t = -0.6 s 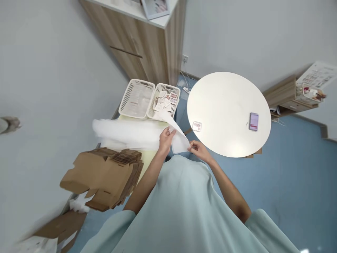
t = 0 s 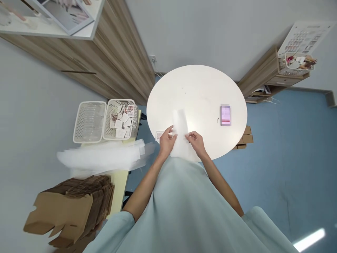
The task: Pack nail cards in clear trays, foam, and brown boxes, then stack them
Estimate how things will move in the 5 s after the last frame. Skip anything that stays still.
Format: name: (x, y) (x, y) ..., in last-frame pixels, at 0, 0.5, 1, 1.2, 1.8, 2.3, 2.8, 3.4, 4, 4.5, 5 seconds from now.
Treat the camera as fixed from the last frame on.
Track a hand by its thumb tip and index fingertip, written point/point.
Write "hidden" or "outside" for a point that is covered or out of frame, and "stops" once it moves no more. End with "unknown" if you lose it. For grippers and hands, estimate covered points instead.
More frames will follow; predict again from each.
white foam sheet: (181, 132) (188, 130) (188, 135) (186, 136) (187, 139) (190, 138) (187, 134) (188, 134) (192, 137) (191, 137) (185, 135)
clear tray with nail card: (159, 136) (159, 136) (159, 136) (159, 136) (159, 136) (159, 136) (159, 136) (162, 136) (186, 141) (188, 143) hidden
left hand: (176, 135)/(173, 126) (185, 131)/(183, 127) (185, 134)/(183, 132) (183, 135)/(181, 133) (185, 138)/(184, 138) (187, 141)/(186, 140) (174, 133)/(173, 131) (163, 141)/(163, 133) (185, 146)/(187, 137) (186, 148)/(188, 138) (183, 141)/(183, 141)
right hand: (186, 135)/(188, 137) (193, 133)/(195, 136) (191, 138)/(192, 140) (190, 140)/(191, 142) (192, 141)/(190, 145) (191, 141)/(191, 137) (198, 132)/(199, 136) (199, 128)/(204, 132) (204, 140)/(206, 140) (204, 143)/(204, 145) (184, 146)/(186, 149)

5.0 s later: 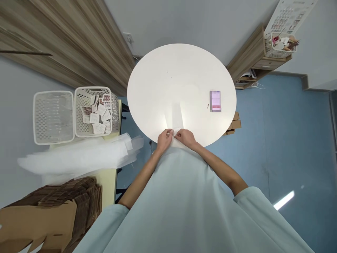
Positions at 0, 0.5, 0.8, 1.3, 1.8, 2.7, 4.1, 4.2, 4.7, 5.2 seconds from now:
left hand: (173, 131)/(173, 131) (171, 134)/(170, 136) (170, 133)/(171, 135) (170, 134)/(171, 127) (178, 141)/(178, 132) (176, 136)/(175, 130) (172, 129)/(174, 121) (173, 129)/(174, 121) (175, 138)/(173, 130) (169, 125)/(167, 129)
right hand: (175, 136)/(177, 139) (176, 135)/(177, 137) (181, 133)/(183, 134) (179, 134)/(182, 136) (180, 133)/(182, 135) (183, 132)/(180, 129) (180, 129)/(174, 124) (179, 129)/(174, 124) (177, 138)/(175, 131) (177, 122)/(178, 125)

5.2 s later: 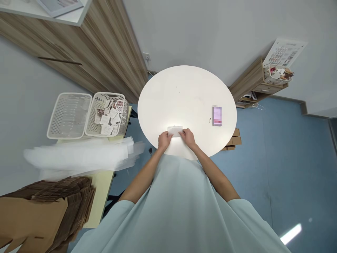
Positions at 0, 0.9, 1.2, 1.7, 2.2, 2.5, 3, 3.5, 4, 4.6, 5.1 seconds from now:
white foam sheet: (175, 131) (169, 136) (159, 137) (159, 137) (161, 137) (158, 138) stops
brown cardboard box: (31, 223) (31, 223) (31, 223) (31, 223) (31, 223) (31, 223) (31, 223) (31, 223) (31, 223) (33, 222) (22, 228)
left hand: (172, 134)/(170, 137) (164, 139)/(164, 136) (154, 142)/(154, 138) (154, 142)/(154, 139) (149, 144)/(150, 140) (118, 153)/(119, 149) (92, 173)/(94, 168) (66, 183)/(70, 176) (45, 222)/(41, 221) (63, 218)/(64, 212) (60, 218)/(64, 211)
right hand: (180, 132)/(181, 134) (171, 143)/(172, 139) (160, 145)/(163, 141) (161, 146)/(161, 140) (160, 146)/(162, 139) (143, 151)/(145, 145) (113, 160)/(115, 156) (96, 166)/(98, 164) (72, 181)/(74, 179) (57, 201)/(58, 199) (53, 219)/(49, 218)

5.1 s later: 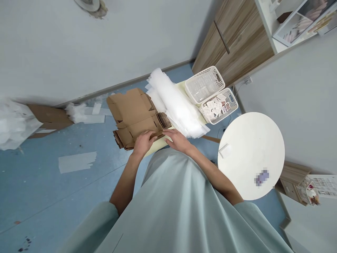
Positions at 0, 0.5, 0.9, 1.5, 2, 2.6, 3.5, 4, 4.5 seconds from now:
brown cardboard box: (134, 117) (136, 116) (135, 117) (136, 116) (133, 115) (224, 118) (240, 162) stops
left hand: (156, 136)/(157, 134) (153, 131)/(156, 131) (155, 132)/(157, 130) (155, 133)/(158, 131) (148, 130)/(151, 127) (239, 151)/(255, 146) (234, 175)/(236, 178) (228, 163)/(229, 163) (230, 163)/(231, 163)
right hand: (165, 139)/(160, 134) (167, 137)/(162, 129) (169, 138)/(164, 131) (171, 140)/(163, 132) (170, 136)/(161, 127) (251, 154)/(259, 143) (245, 187)/(242, 181) (249, 171)/(251, 168) (236, 173)/(247, 167)

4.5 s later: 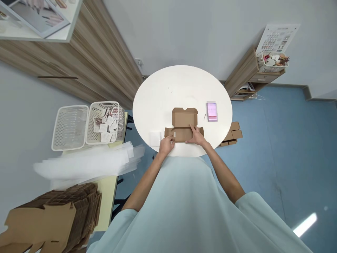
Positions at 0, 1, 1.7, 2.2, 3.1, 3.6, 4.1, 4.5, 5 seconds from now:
left hand: (172, 142)/(175, 139) (167, 137)/(166, 131) (177, 136)/(174, 134) (176, 136)/(174, 137) (173, 137)/(175, 137) (174, 137)/(175, 137) (173, 138)/(175, 137) (169, 134)/(164, 132) (160, 141)/(152, 139)
right hand: (186, 141)/(189, 125) (187, 143)/(190, 127) (187, 144)/(189, 126) (186, 143)/(190, 126) (202, 139)/(202, 139) (194, 135)/(195, 140) (196, 136)/(195, 137) (195, 136)/(197, 139) (195, 138)/(195, 140)

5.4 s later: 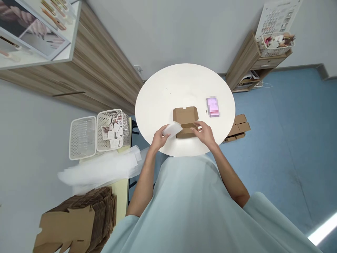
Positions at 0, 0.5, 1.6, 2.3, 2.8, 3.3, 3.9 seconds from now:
white foam sheet: (173, 129) (187, 122) (187, 134) (186, 132) (186, 132) hidden hidden
brown cardboard box: (186, 123) (186, 123) (186, 123) (174, 127) (169, 136) (176, 135) (180, 133)
left hand: (169, 134)/(171, 126) (182, 124)/(178, 116) (183, 138)/(186, 135) (175, 120)/(167, 111) (176, 127)/(173, 118) (177, 141)/(177, 132) (178, 142)/(180, 138)
right hand: (192, 128)/(192, 122) (190, 124)/(191, 115) (192, 135)/(190, 134) (192, 115)/(196, 107) (196, 127)/(195, 118) (198, 141)/(196, 130) (194, 143)/(195, 142)

